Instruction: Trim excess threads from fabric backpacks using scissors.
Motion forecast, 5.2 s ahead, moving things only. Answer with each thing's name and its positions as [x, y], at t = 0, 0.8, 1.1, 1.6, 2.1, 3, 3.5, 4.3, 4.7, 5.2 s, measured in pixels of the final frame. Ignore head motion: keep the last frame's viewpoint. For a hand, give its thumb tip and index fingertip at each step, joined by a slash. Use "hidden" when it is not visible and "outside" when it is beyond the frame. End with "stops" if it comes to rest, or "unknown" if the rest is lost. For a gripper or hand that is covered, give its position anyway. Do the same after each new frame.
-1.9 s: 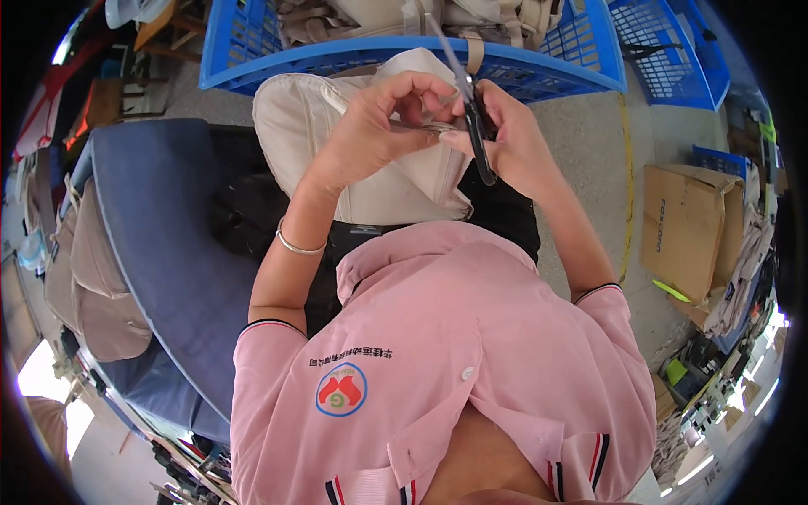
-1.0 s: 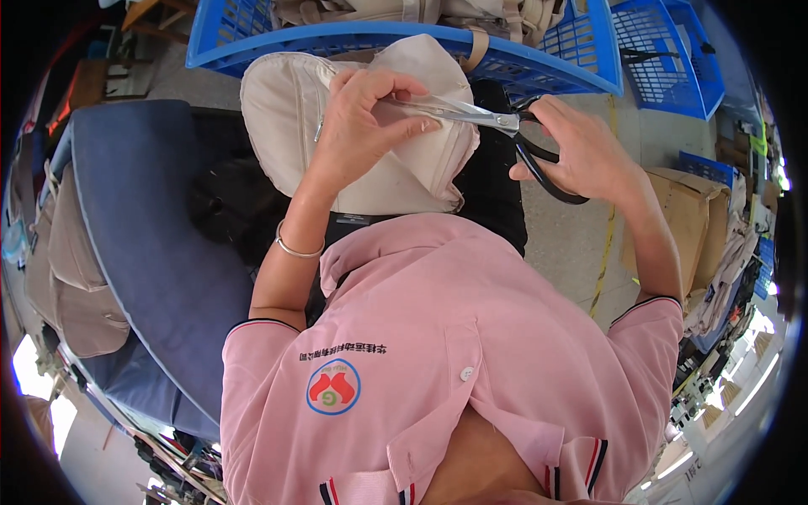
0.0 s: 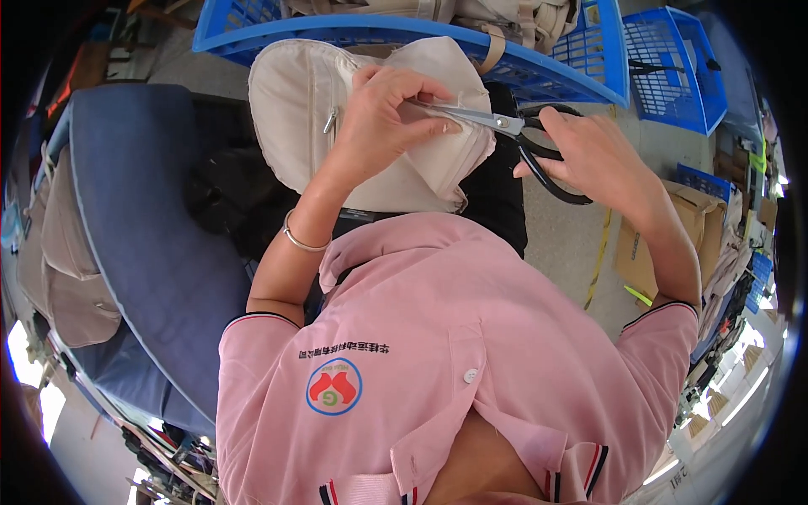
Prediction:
black-handled scissors: [514, 126] [548, 115] [542, 109] [487, 131] [561, 7] [600, 85] [527, 195] [572, 117] [564, 153] [528, 178]
beige fabric backpack: [366, 126] [350, 127] [214, 94] [55, 250] [59, 202] [45, 224] stops
beige fabric backpack: hidden outside outside outside outside outside [512, 99] [512, 123] [501, 122] [492, 121]
left hand: [444, 130]/[444, 104] [399, 108]/[390, 80] [107, 107]/[91, 101] [43, 251]/[37, 255] [52, 196]/[45, 201] outside [587, 71]/[602, 70] [553, 88]/[543, 79] [540, 94]/[531, 85] [533, 87]/[523, 77]
right hand: [520, 174]/[559, 135] [533, 138]/[544, 140] [530, 126]/[530, 137] [482, 146]/[495, 167] [536, 17]/[538, 33] [562, 109]/[576, 108] [526, 216]/[536, 202] [543, 122]/[553, 124] [541, 164]/[541, 166] [510, 202]/[531, 197]

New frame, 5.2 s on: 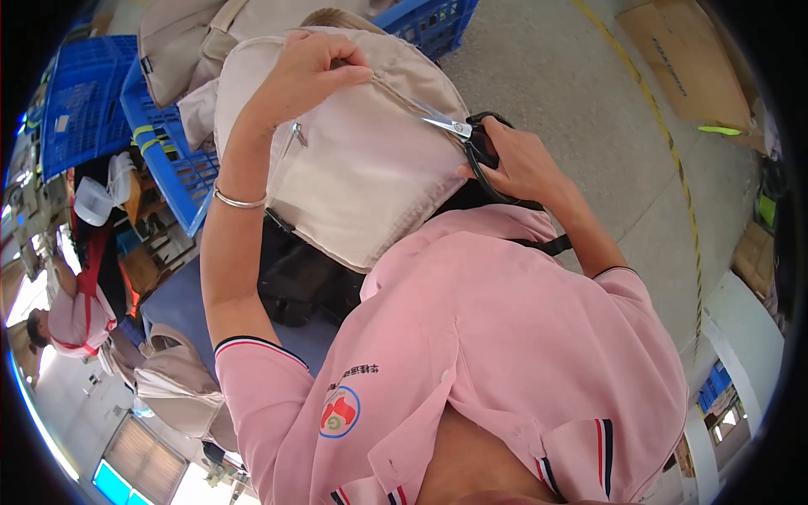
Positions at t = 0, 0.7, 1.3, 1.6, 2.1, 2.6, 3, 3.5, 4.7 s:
black-handled scissors: [465, 131] [451, 127] [440, 126] [435, 122] [425, 119] [431, 107] [429, 80] [472, 91] [355, 111]
beige fabric backpack: [343, 151] [343, 150] [339, 150] [337, 149] [331, 148] [326, 149] [316, 148] [172, 204] [263, 210]
left hand: [364, 74]/[352, 75] [364, 81]/[355, 82] [367, 85]/[359, 86] [362, 78]/[359, 72] [357, 75]/[358, 63] [313, 70]/[302, 50] [315, 243]/[322, 235] [159, 332]/[152, 327] [227, 133]/[231, 131]
right hand: [460, 170]/[489, 142] [445, 167]/[477, 139] [433, 160]/[464, 132] [434, 155]/[460, 129] [419, 155]/[448, 121] [425, 143]/[455, 120] [417, 108]/[443, 96] [457, 120]/[467, 119] [363, 152]/[388, 103]

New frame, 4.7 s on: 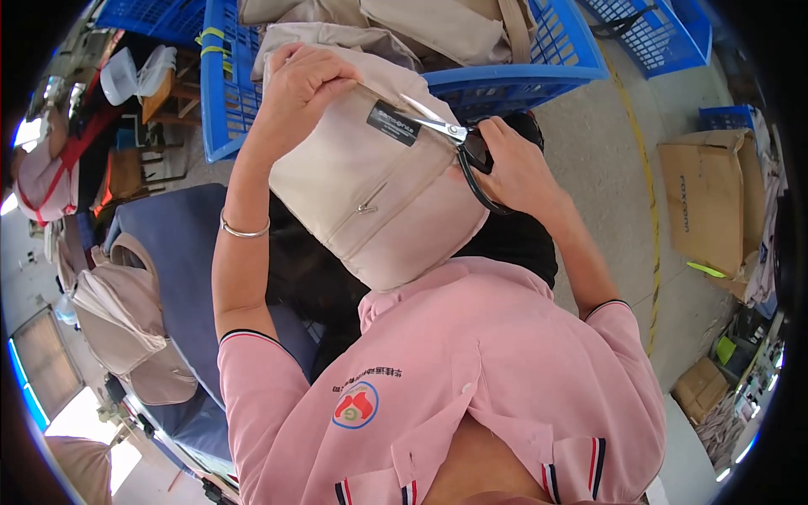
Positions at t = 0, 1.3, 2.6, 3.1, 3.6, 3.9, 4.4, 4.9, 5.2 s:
black-handled scissors: [460, 134] [475, 134] [458, 159] [428, 159] [482, 130] [515, 111] [522, 40] [414, 28] [436, 8]
beige fabric backpack: [376, 174] [363, 163] [112, 320] [124, 330] [125, 298] [131, 326] stops
beige fabric backpack: [448, 28] [448, 28] [448, 28] [448, 28] [448, 28] [448, 28] [448, 28] outside outside
left hand: [347, 80]/[348, 81] [315, 220]/[312, 214] [120, 335]/[108, 358] [129, 292]/[114, 297] [137, 276]/[135, 271] [159, 216]/[151, 210] [322, 91]/[315, 93] stops
right hand: [451, 172]/[486, 143] [463, 160]/[473, 162] [447, 185]/[456, 185] [421, 185]/[439, 187] [469, 154]/[491, 160] [499, 130]/[513, 137] [520, 61]/[535, 64] [432, 45]/[432, 23] [450, 20]/[456, 7]

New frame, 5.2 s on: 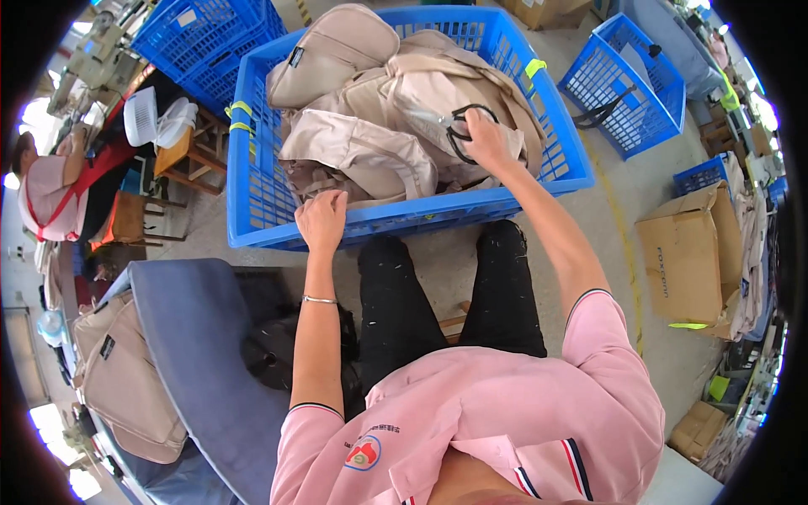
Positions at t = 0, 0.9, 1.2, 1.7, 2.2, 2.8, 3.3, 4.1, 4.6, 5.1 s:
black-handled scissors: [449, 122] [498, 278] [517, 246] [485, 255] [492, 276] [475, 269] [466, 266] [610, 158] [575, 171] [593, 158]
beige fabric backpack: [454, 111] [385, 249] [376, 256] [375, 261] [393, 268] [393, 276] [388, 265] [372, 256] [375, 259] [382, 266]
left hand: [343, 195]/[339, 196] [344, 293]/[343, 274] [333, 307]/[335, 289] [331, 306]/[304, 293] [419, 204]/[420, 201] [418, 209]/[415, 209] [414, 209]/[412, 205] [294, 185]/[290, 202] [294, 187]/[288, 202] [304, 203]/[292, 226]
right hand: [460, 135]/[467, 123] [475, 289]/[492, 292] [492, 261]/[498, 249] [463, 277]/[475, 268] [474, 294]/[490, 282] [458, 302]/[493, 274] [458, 295]/[486, 279] [591, 161]/[597, 187] [558, 174]/[570, 190] [582, 147]/[582, 165]

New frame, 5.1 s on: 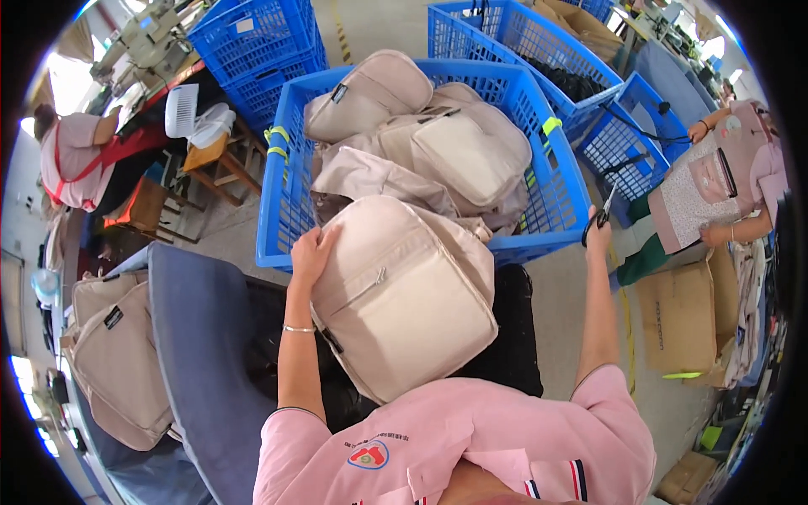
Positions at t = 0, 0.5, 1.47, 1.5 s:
black-handled scissors: [602, 215] [600, 205] [578, 174] [576, 174]
large blue plastic crate with yellow-green ties: [423, 164] [464, 154] [484, 172] [482, 173]
right hand: [592, 204]/[591, 221] [585, 202]/[593, 223] [562, 174]/[581, 187] [561, 176]/[581, 188]

